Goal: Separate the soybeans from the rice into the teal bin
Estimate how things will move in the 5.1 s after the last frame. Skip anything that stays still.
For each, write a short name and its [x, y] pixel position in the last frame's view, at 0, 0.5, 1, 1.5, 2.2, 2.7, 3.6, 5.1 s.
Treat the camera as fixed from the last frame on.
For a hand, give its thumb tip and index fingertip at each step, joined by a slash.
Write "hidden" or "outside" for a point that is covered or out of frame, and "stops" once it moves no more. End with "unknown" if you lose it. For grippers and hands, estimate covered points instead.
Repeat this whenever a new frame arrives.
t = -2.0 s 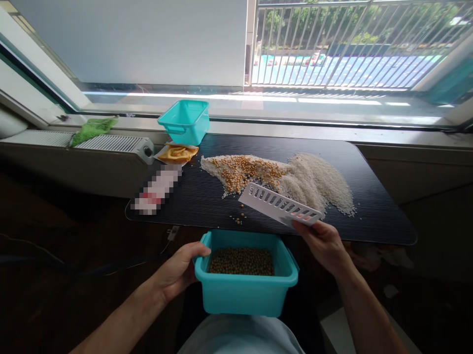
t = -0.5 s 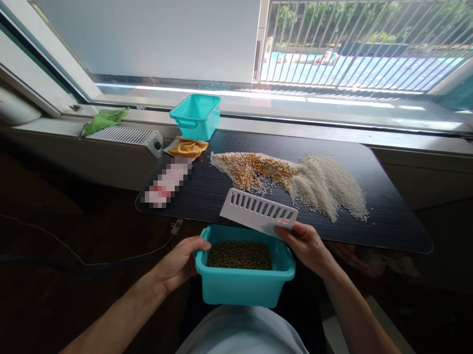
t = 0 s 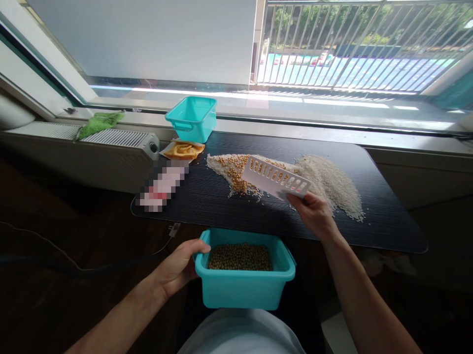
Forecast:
white slotted plastic scraper: [276, 180] [283, 198] [292, 215] [285, 234] [269, 184] [274, 188] [270, 211] [201, 208]
right hand: [285, 194]/[281, 191] [295, 213]/[291, 210] [305, 232]/[299, 224] [301, 243]/[292, 235] [281, 193]/[276, 192] [287, 200]/[282, 195] [283, 221]/[276, 216] [216, 215]/[210, 213]

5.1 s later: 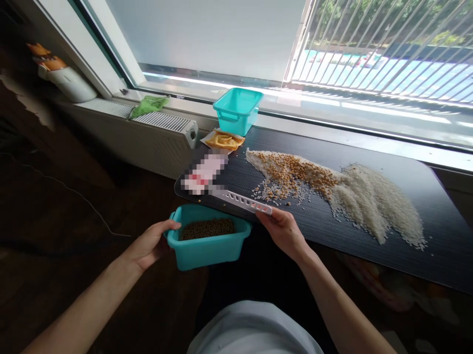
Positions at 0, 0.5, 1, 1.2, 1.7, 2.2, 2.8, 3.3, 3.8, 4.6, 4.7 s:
teal plastic bin with soybeans: hidden [205, 230] [193, 230] [207, 244] [273, 270] [278, 271] [271, 269] [267, 266] [263, 264] stops
white slotted plastic scraper: [240, 202] [215, 204] [198, 219] [272, 232] [338, 217] [337, 216] [314, 231] [304, 210] [306, 212] [320, 207] [323, 208]
right hand: [256, 211]/[247, 208] [241, 214]/[230, 209] [232, 222]/[217, 218] [287, 247]/[275, 236] [350, 239]/[343, 229] [352, 238]/[342, 228] [336, 242]/[321, 234] [324, 225]/[313, 216] [323, 227]/[311, 219] [337, 222]/[326, 214] [338, 224]/[327, 214]

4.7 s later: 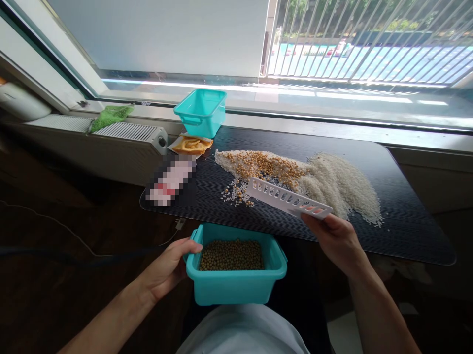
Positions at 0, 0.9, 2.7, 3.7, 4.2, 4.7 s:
white slotted plastic scraper: [287, 201] [288, 214] [278, 193] [297, 181] [292, 185] [293, 195]
right hand: [300, 214]/[293, 206] [304, 228]/[295, 219] [288, 213]/[280, 204] [307, 199]/[302, 196] [304, 203]/[298, 199] [305, 214]/[299, 208]

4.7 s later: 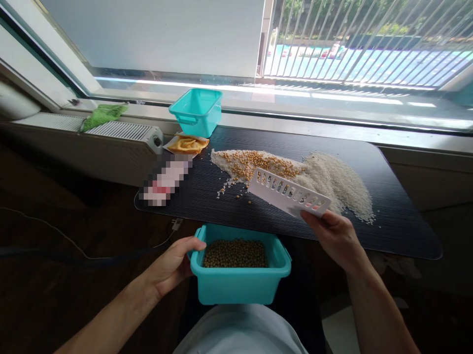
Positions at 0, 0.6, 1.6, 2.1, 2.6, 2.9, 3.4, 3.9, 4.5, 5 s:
teal plastic bin with soybeans: [239, 265] [235, 262] [228, 258] [218, 257] [219, 261] [243, 269] [262, 274] [259, 274] [237, 263] [204, 249]
white slotted plastic scraper: [288, 194] [258, 225] [261, 190] [228, 211] [235, 195] [282, 181] [306, 205] [288, 184] [266, 201] [226, 209]
left hand: [208, 246]/[205, 244] [202, 246]/[203, 243] [196, 244]/[197, 241] [186, 244]/[184, 242] [188, 245]/[187, 243] [212, 247]/[209, 247] [230, 247]/[223, 247] [226, 248]/[222, 247] [205, 243]/[205, 240] [174, 236]/[172, 235]
right hand: [301, 213]/[295, 206] [277, 233]/[266, 228] [276, 205]/[269, 200] [250, 217]/[239, 215] [253, 209]/[243, 202] [296, 199]/[289, 194] [322, 224]/[313, 214] [304, 199]/[295, 198] [284, 216]/[274, 211] [243, 221]/[235, 219]

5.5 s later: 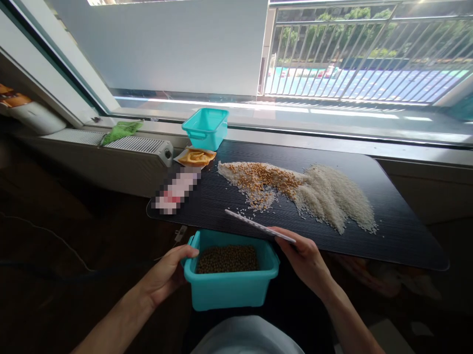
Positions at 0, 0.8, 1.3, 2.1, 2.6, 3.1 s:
teal plastic bin with soybeans: [231, 269] [255, 278] [256, 278] [256, 278] [254, 277] [248, 273]
white slotted plastic scraper: [259, 225] [291, 205] [292, 208] [292, 213] [299, 215] [296, 226]
left hand: [199, 252]/[199, 250] [223, 255]/[218, 254] [223, 254]/[219, 252] [224, 253]/[222, 251] [222, 253]/[220, 251] [217, 250]/[215, 249]
right hand: [275, 236]/[265, 229] [304, 219]/[297, 212] [306, 221]/[299, 217] [308, 227]/[299, 220] [315, 232]/[305, 224] [312, 242]/[302, 232]

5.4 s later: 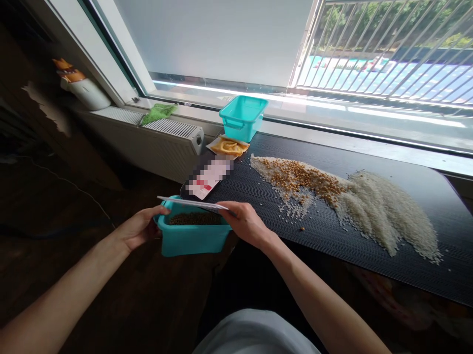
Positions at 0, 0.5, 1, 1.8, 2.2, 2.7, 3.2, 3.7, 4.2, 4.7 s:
teal plastic bin with soybeans: [194, 227] [257, 270] [269, 274] [285, 281] [304, 292] [303, 292] [299, 288] [294, 284] [277, 277] [275, 275]
white slotted plastic scraper: [193, 203] [355, 253] [293, 250] [357, 234] [386, 221] [353, 224] [361, 230] [362, 235] [319, 256] [337, 211]
left hand: [173, 211]/[169, 208] [224, 249]/[224, 242] unknown
right hand: [221, 210]/[209, 211] [363, 272]/[353, 257] [326, 273]/[310, 258] [383, 268]/[370, 245] [400, 251]/[389, 234] [373, 249]/[361, 236] [380, 252]/[367, 240] [380, 259]/[368, 246] [347, 266]/[329, 259] [354, 230]/[344, 222]

